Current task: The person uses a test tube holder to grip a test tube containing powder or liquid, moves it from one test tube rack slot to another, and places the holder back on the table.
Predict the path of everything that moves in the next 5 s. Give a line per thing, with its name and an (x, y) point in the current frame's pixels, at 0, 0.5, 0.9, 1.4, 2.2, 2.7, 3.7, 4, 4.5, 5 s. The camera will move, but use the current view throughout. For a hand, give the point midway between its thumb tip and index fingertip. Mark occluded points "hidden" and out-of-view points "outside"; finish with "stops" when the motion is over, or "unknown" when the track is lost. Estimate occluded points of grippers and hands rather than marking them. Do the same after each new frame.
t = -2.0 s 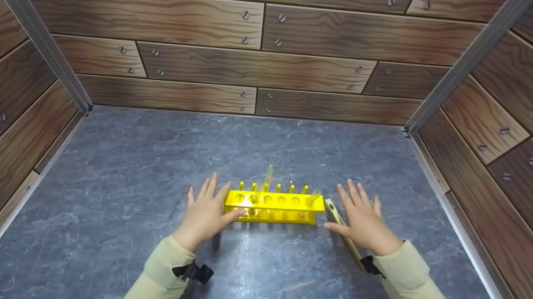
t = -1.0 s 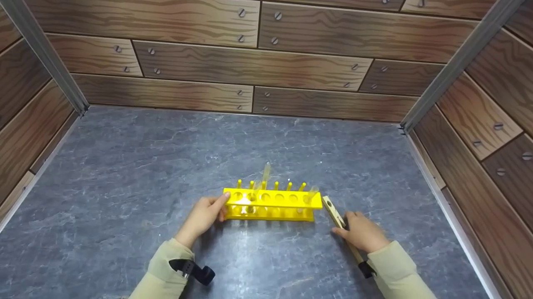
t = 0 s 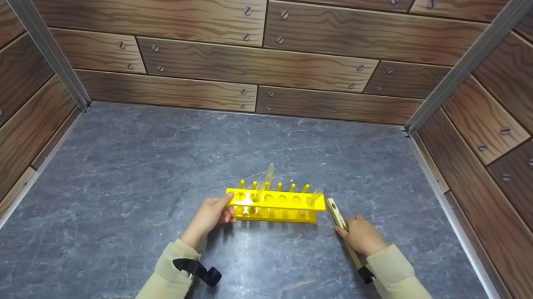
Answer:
wooden test tube holder: (341, 223) (348, 224) (352, 215) (354, 217) (358, 216) (360, 215) stops
right hand: (346, 233) (350, 233) (354, 221) (357, 225) (361, 225) stops

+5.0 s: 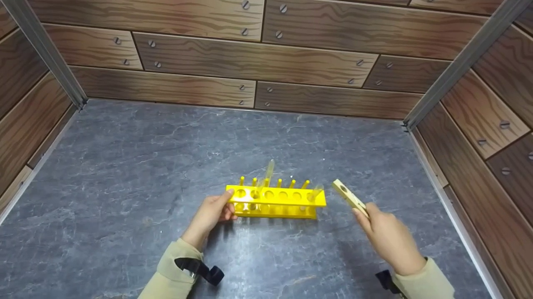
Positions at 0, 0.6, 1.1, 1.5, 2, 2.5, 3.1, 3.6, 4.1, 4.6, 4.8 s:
wooden test tube holder: (361, 208) (359, 206) (357, 205) (353, 204) (347, 202) (340, 200) (336, 199) (330, 198) (323, 196) (315, 195) (312, 195)
right hand: (364, 219) (362, 217) (359, 217) (355, 215) (349, 215) (344, 212) (339, 209) (334, 210) (328, 208) (320, 206) (318, 207)

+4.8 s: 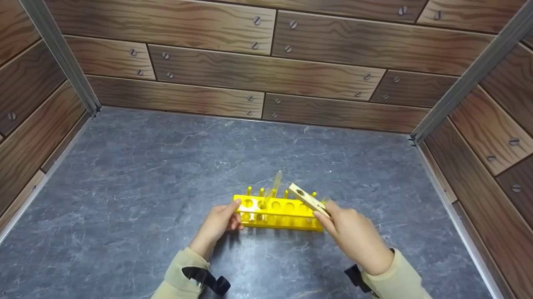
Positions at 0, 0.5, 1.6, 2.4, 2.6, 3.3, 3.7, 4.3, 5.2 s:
wooden test tube holder: (319, 208) (313, 208) (301, 205) (292, 203) (290, 203) (288, 204) stops
right hand: (326, 220) (320, 221) (309, 218) (301, 216) (299, 216) (296, 218) stops

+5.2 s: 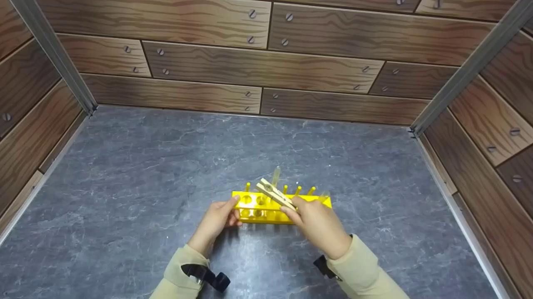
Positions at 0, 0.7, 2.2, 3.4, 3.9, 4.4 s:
wooden test tube holder: (286, 202) (285, 201) (281, 204) (279, 205) stops

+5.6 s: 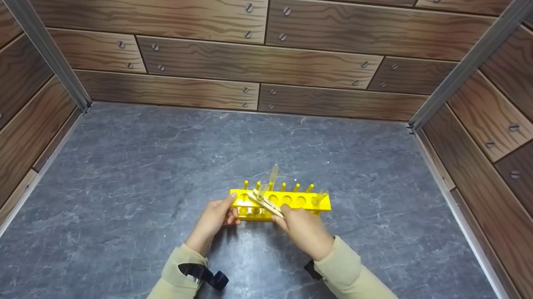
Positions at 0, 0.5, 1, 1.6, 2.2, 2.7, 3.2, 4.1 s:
wooden test tube holder: (273, 209) (273, 209) (273, 209) (274, 207) (277, 207) (279, 206) (281, 205) (287, 203)
clear test tube with dark contents: (258, 197) (258, 197) (258, 196) (260, 194) (261, 194) (262, 194) (264, 193) (269, 190)

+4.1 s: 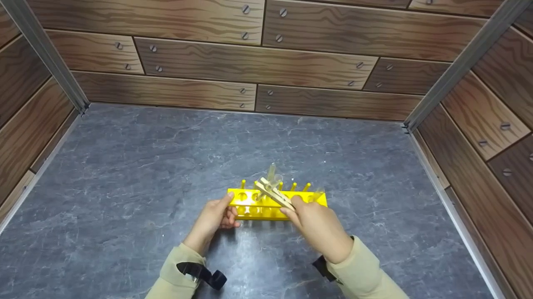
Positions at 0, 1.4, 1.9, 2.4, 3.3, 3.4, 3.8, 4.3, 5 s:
wooden test tube holder: (284, 201) (294, 202) (294, 203) (292, 203) (287, 205) (287, 206) stops
clear test tube with dark contents: (266, 189) (278, 188) (279, 189) (276, 190) (272, 192) (272, 192) (270, 194) stops
right hand: (295, 215) (306, 216) (304, 218) (303, 218) (296, 217) stops

